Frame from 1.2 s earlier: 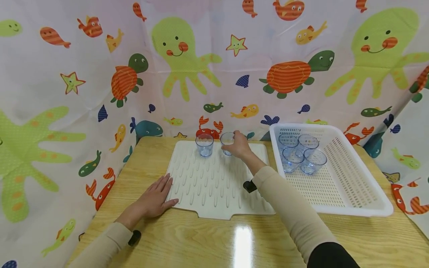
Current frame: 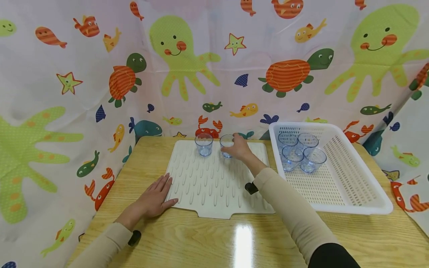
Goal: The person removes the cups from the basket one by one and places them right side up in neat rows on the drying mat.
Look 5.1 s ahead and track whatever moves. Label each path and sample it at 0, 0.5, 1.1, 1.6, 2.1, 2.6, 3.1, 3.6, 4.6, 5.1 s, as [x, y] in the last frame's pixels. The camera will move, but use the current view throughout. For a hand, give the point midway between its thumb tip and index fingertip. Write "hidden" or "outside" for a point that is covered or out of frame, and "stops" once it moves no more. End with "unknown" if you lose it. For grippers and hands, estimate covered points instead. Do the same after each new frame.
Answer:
right hand: [228, 141] [229, 140] [234, 141] [236, 146] [237, 150] [238, 153] [245, 158] [258, 163] [297, 159] [320, 142]

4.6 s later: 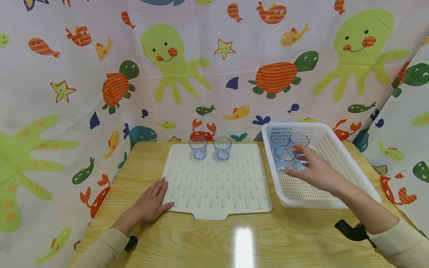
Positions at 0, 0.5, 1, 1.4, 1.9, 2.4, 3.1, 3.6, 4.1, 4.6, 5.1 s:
clear blue cup: [302, 162] [302, 162] [302, 162] [302, 162] [302, 162] [303, 159] [306, 158] [311, 150] [309, 147] [304, 148] [293, 154]
right hand: [287, 158] [309, 140] [312, 140] [307, 148] [303, 153] [303, 157] [306, 155] [310, 147] [309, 143] [303, 144] [291, 150]

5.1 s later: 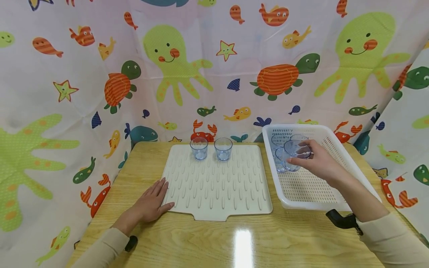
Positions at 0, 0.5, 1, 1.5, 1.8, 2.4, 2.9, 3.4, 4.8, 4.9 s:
clear blue cup: [294, 156] [278, 159] [257, 152] [249, 141] [247, 141] [247, 148] stops
right hand: [292, 152] [277, 155] [258, 148] [250, 136] [249, 136] [248, 143] [248, 144] [250, 145] [239, 157] [239, 158]

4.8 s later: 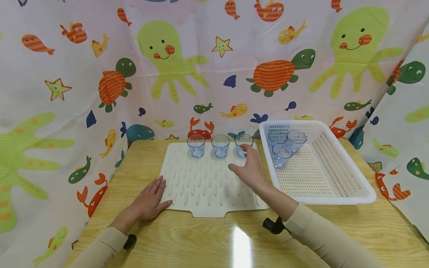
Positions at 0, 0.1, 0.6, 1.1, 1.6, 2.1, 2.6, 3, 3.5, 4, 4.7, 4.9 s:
right hand: [236, 154] [236, 155] [242, 163] [271, 154] [290, 148] [292, 145] [285, 152] [282, 155] [280, 155] [280, 155] [282, 151] [284, 147]

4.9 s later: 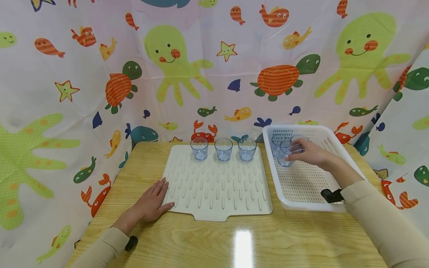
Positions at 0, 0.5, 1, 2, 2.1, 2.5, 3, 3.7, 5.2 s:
clear blue cup: [288, 153] [293, 145] [294, 142] [278, 149] [275, 150] [258, 154] [237, 156] [217, 156] [193, 166]
right hand: [288, 151] [292, 143] [293, 139] [277, 147] [274, 148] [257, 151] [236, 154] [217, 153] [193, 162]

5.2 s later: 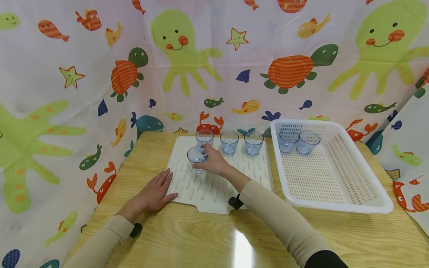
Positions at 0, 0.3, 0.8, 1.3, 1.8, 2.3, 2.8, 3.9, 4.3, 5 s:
right hand: [199, 155] [197, 156] [195, 156] [197, 156] [208, 155] [217, 159] [222, 163] [255, 164] [272, 162] [307, 152]

